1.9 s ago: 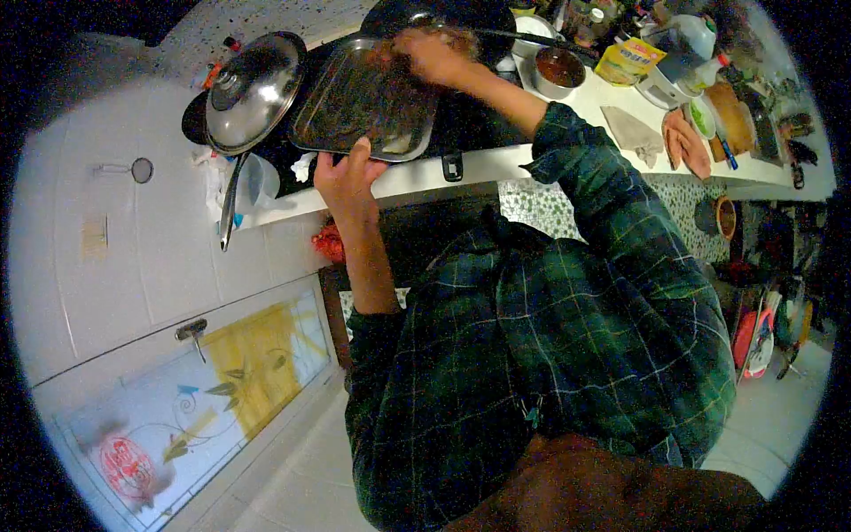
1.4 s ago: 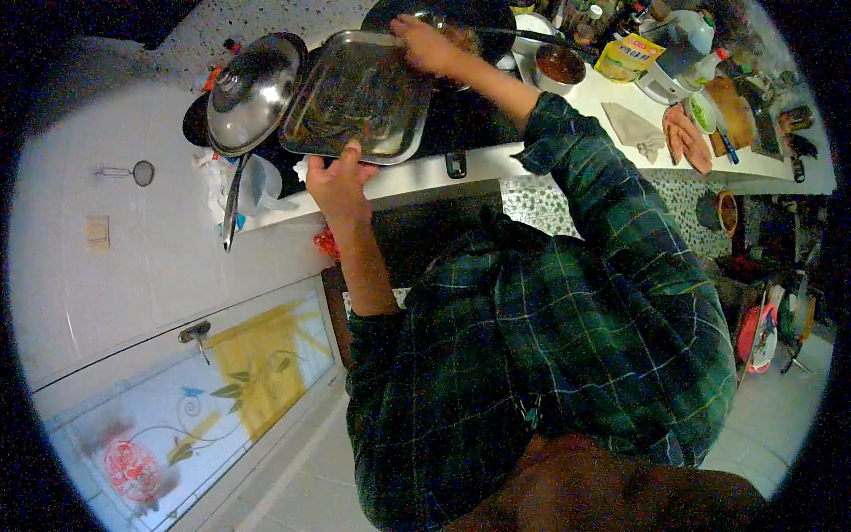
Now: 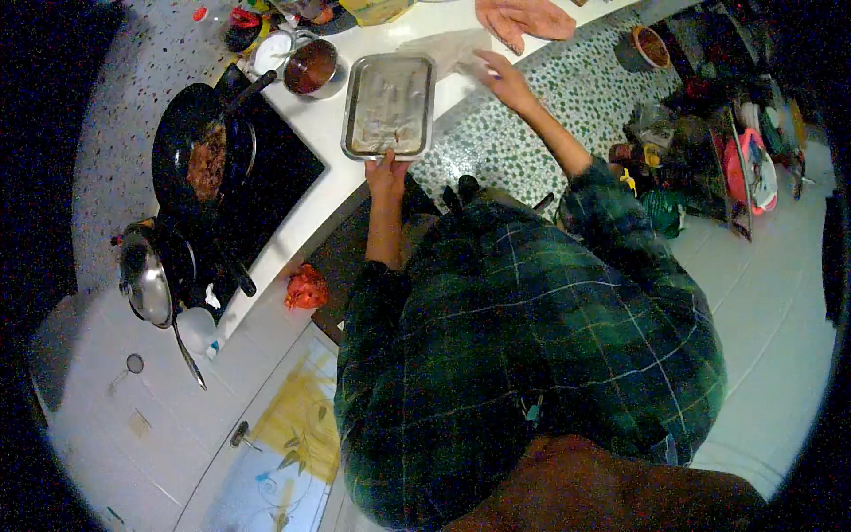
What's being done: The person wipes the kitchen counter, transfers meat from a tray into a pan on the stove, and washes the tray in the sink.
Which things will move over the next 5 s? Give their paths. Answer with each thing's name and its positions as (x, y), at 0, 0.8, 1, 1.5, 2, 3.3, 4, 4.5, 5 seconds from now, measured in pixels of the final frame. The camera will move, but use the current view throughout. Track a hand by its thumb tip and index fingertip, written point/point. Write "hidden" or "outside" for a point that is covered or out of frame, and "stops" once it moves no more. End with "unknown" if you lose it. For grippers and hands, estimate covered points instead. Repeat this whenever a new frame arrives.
rectangular metal tray: (390, 106) (405, 108) (414, 97) (431, 66) stops
marinated meat pieces: (205, 165) (205, 165) (205, 165) (205, 165) (205, 165) (198, 169) (186, 165) (190, 172) (183, 179)
off-white dishcloth: (452, 51) (487, 48) (447, 52) (428, 75) (350, 129) stops
black wok: (199, 153) (199, 153) (199, 153) (199, 153) (224, 108) (218, 120) (213, 123) stops
metal spatula with dark handle: (239, 101) (239, 101) (239, 101) (239, 101) (271, 34) (273, 101) (250, 106) (267, 78) (267, 100)
left hand: (393, 152)/(376, 139) (404, 149)/(392, 138) (420, 136)/(407, 123) (377, 160)/(387, 149) (241, 226)/(252, 218) stops
right hand: (477, 70)/(474, 50) (487, 28)/(484, 31) (446, 71)/(455, 65) (412, 46)/(405, 32) (256, 60)/(250, 42) (242, 158)/(225, 148) (221, 174)/(226, 157) (244, 146)/(232, 137) (236, 167)/(232, 154)

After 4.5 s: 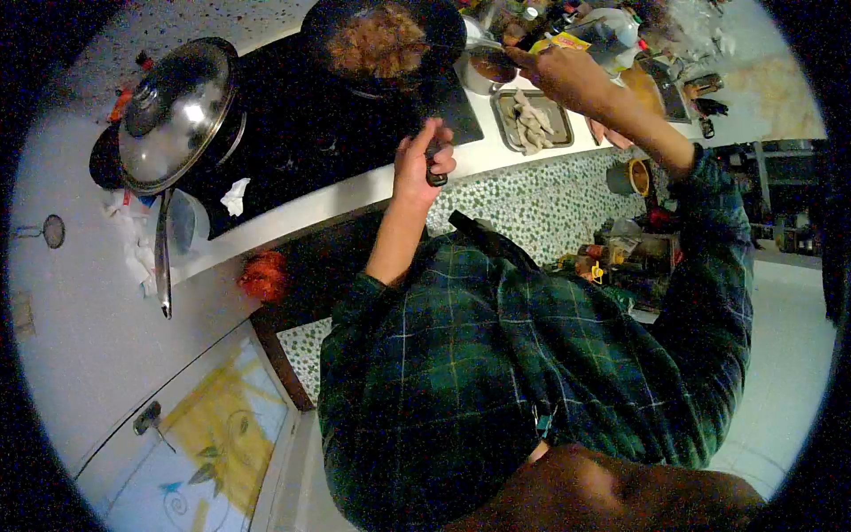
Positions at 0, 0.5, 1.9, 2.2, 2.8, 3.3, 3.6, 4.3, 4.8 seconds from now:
rectangular metal tray: (533, 120) (533, 120) (526, 110) (624, 95) (641, 71) (639, 63) (645, 78) (645, 102) (655, 98)
marinated meat pieces: (378, 43) (389, 38) (391, 12) hidden hidden hidden hidden hidden hidden
off-white dishcloth: (529, 121) (529, 121) (550, 102) (646, 82) (661, 80) (625, 73) (647, 80) (645, 99) (640, 102)
black wok: (383, 35) (386, 33) (269, 64) (269, 64) (269, 64) hidden hidden hidden hidden
left hand: (428, 122)/(438, 125) (418, 120)/(433, 122) (517, 118)/(507, 105) (622, 91)/(616, 81) (642, 83)/(635, 75) (637, 79)/(633, 69) (639, 91)/(630, 79) (635, 113)/(625, 106) (638, 115)/(633, 109)
right hand: (522, 72)/(505, 58) (518, 78)/(511, 68) (608, 122)/(610, 98) (641, 103)/(639, 91) (662, 80)/(657, 75) (614, 78)/(614, 66) (635, 81)/(634, 72) (632, 99)/(633, 91) (636, 115)/(634, 104)

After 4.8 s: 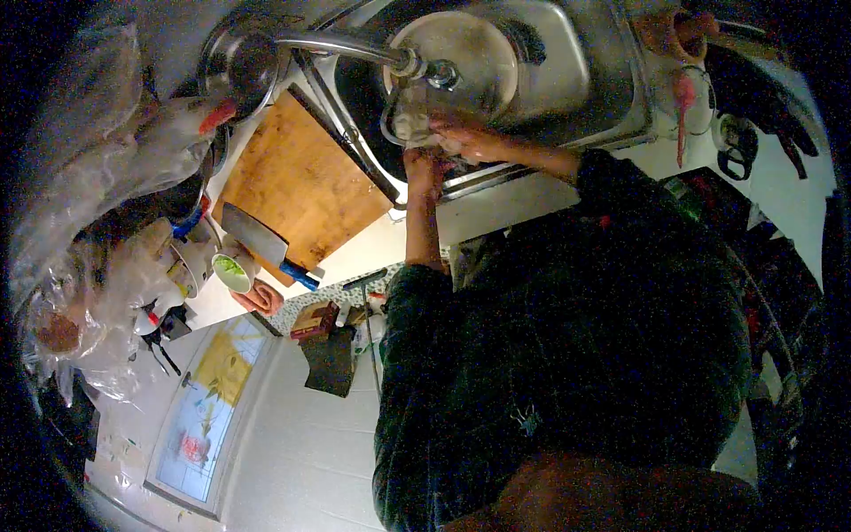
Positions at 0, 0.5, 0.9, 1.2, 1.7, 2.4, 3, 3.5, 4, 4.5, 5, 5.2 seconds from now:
rectangular metal tray: (428, 114) (419, 110) (427, 109) (429, 113) (429, 113) (429, 113) (429, 113) (429, 113) (419, 113) (445, 119) (445, 107) (447, 110)
off-white dishcloth: (419, 125) (419, 99) (426, 83) (506, 93) (430, 4) outside outside outside (422, 133) (467, 99) (460, 150) (498, 69)
left hand: (441, 144)/(431, 128) (424, 132)/(413, 122) (416, 128)/(422, 119) (409, 145)/(399, 136) outside outside outside outside (425, 144)/(409, 134) (454, 152)/(437, 131) (430, 141)/(442, 123) (429, 123)/(443, 126)
right hand: (444, 137)/(428, 120) (438, 111)/(426, 88) (426, 89)/(423, 64) (505, 85)/(492, 69) outside outside outside outside (443, 141)/(429, 117) (450, 96)/(441, 78) (456, 155)/(438, 135) (466, 81)/(465, 56)

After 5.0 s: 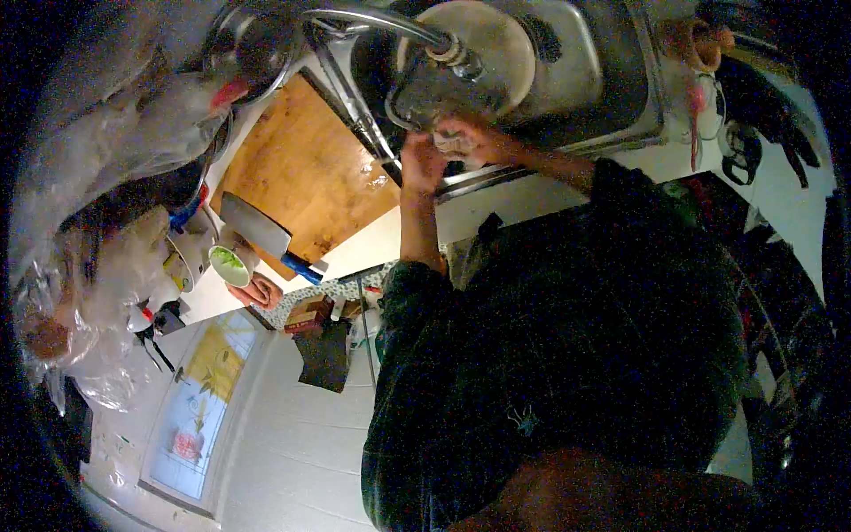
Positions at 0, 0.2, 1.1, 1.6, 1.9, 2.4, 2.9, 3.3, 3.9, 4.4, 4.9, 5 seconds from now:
rectangular metal tray: (443, 100) (442, 101) (450, 98) (450, 98) (441, 97) (395, 129) (507, 99) (527, 85) (525, 35) (525, 35) (523, 39) (517, 36)
off-white dishcloth: (455, 141) (494, 62) (499, 80) (504, 101) (442, 101) (470, 100) hidden hidden hidden hidden (549, 84) (549, 84)
chrome faucet spray head: (467, 64) (467, 64) (467, 64) (467, 64) (467, 64) (467, 64) (467, 64) (467, 64) (467, 64) (467, 64) (481, 35) (478, 29)
left hand: (427, 132)/(438, 114) (425, 113)/(436, 115) (400, 111)/(432, 99) (408, 111)/(438, 102) (400, 110)/(431, 101) (373, 166)/(358, 155) (451, 113)/(445, 108) (469, 89)/(464, 98) (453, 67)/(430, 53) (516, 41)/(504, 33) (483, 42)/(473, 34) (478, 38)/(468, 29)
right hand: (450, 145)/(434, 125) (461, 72)/(461, 48) (475, 89)/(464, 68) (461, 80)/(455, 56) (437, 119)/(418, 107) (459, 88)/(460, 64) (393, 53)/(374, 29) (474, 97)/(457, 74) (487, 30)/(467, 31) (505, 21)/(482, 14) (507, 32)/(498, 17) (522, 27)/(523, 8)

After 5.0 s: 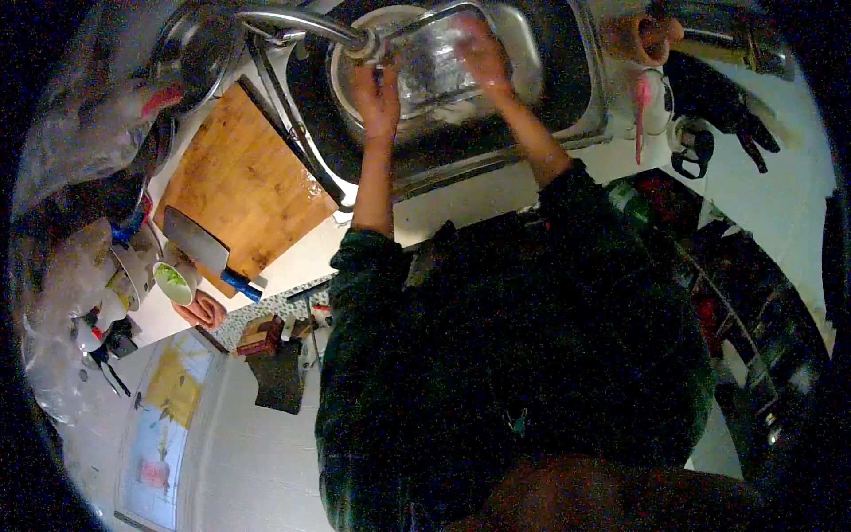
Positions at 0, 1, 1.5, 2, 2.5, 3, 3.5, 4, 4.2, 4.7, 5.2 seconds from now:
rectangular metal tray: (443, 56) (466, 86) (437, 28) (441, 64) (448, 29) (528, 18) (520, 66) (503, 61) (499, 65) (509, 36) (461, 42)
chrome faucet spray head: (379, 59) (415, 57) (398, 65) (414, 72) (400, 67) (425, 53) (498, 67) (420, 53) (447, 44) (459, 62) (406, 60)
left hand: (394, 62)/(386, 53) (405, 49)/(399, 36) (401, 63)/(389, 52) (421, 60)/(412, 47) (413, 63)/(399, 44) (409, 49)/(397, 34) (442, 48)/(451, 40) (402, 47)/(393, 34) (419, 40)/(417, 31) (417, 51)/(417, 38) (395, 54)/(387, 39)
right hand: (449, 46)/(452, 27) (500, 57)/(505, 47) (480, 49)/(499, 25) (485, 61)/(482, 64) (498, 38)/(496, 39) (551, 45)/(555, 25) (548, 86)/(536, 66) (537, 80)/(517, 60) (534, 81)/(515, 62) (557, 63)/(563, 49) (497, 70)/(496, 66)

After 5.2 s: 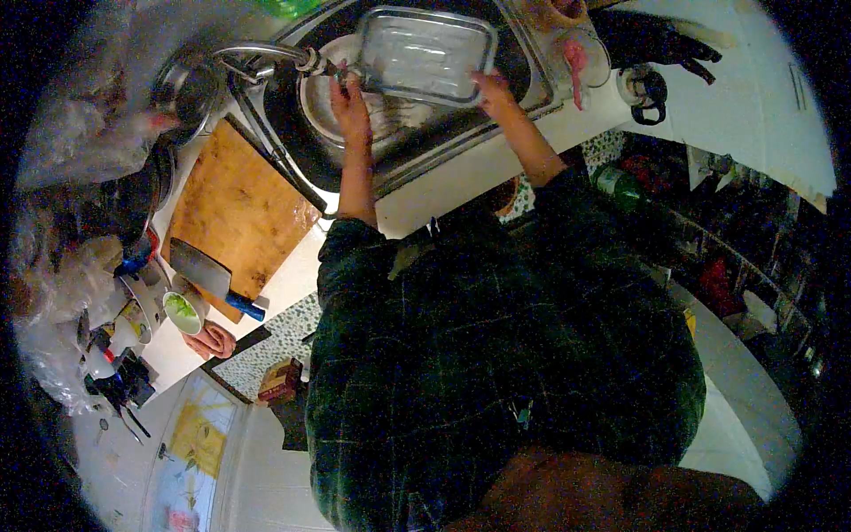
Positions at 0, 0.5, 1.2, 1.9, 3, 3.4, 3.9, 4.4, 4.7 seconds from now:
rectangular metal tray: (425, 56) (451, 69) outside outside hidden hidden hidden hidden hidden
chrome faucet spray head: (351, 76) (353, 82) (360, 92) (350, 90) (349, 72) stops
round white basin: (351, 90) (351, 90) (351, 90) (351, 90) (351, 90) (351, 71) (365, 60) (348, 69) (339, 86)
left hand: (357, 74)/(349, 62) (349, 73)/(354, 71) (353, 86)/(357, 80) (353, 84)/(360, 74) (374, 74)/(377, 66) (318, 114)/(299, 103) (344, 117)/(327, 105) (327, 110)/(313, 99) (331, 80)/(342, 70)
right hand: (463, 77)/(463, 74) (537, 79)/(528, 64) outside outside (398, 61)/(388, 64) (374, 101)/(371, 92) (331, 63)/(325, 57) (389, 67)/(381, 58) (357, 66)/(344, 69)

